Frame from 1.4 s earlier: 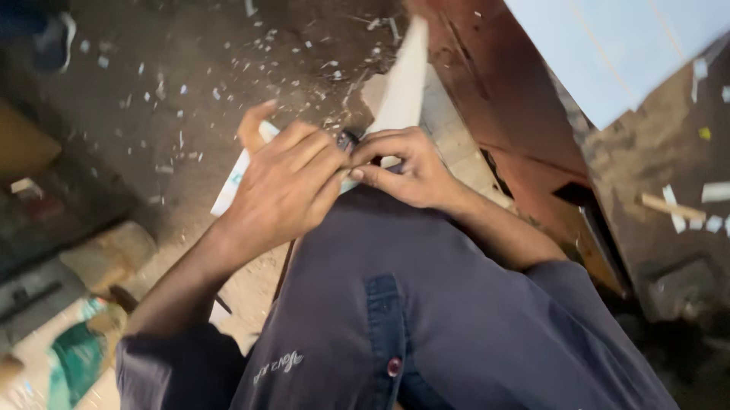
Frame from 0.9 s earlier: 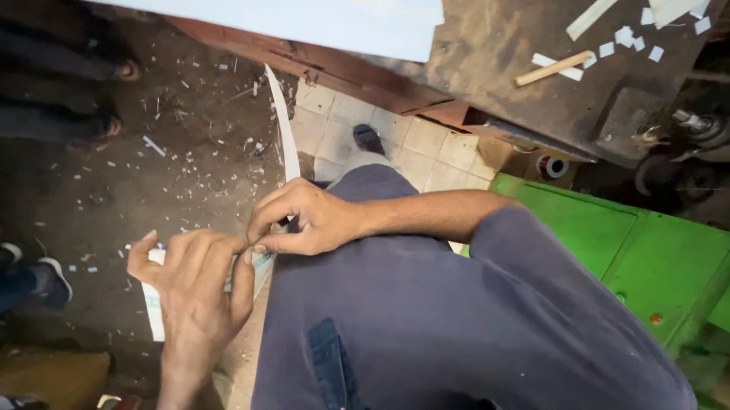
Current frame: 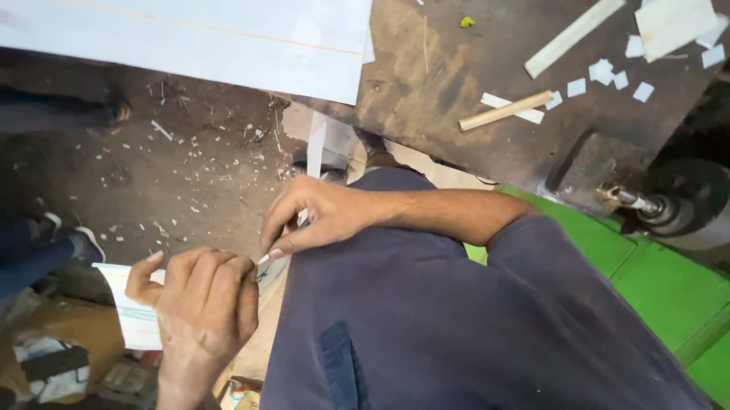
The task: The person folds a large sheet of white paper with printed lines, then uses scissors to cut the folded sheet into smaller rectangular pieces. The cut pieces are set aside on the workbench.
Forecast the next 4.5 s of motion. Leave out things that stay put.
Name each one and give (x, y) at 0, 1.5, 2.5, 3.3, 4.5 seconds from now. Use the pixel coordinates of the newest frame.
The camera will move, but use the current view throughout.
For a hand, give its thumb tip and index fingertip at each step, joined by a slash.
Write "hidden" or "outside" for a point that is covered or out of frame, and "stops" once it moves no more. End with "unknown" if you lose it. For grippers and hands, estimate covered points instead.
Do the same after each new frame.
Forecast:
white sheet with green logos: (171, 302) (125, 269) (163, 235) (152, 234) (147, 229)
left hand: (248, 269)/(246, 266) (245, 236)/(239, 239) (256, 242)/(250, 244) (259, 244)/(256, 243) (270, 234)/(261, 224)
right hand: (280, 256)/(268, 254) (281, 225)/(270, 223) (282, 230)/(277, 226) (292, 225)/(285, 224) (293, 191)/(288, 186)

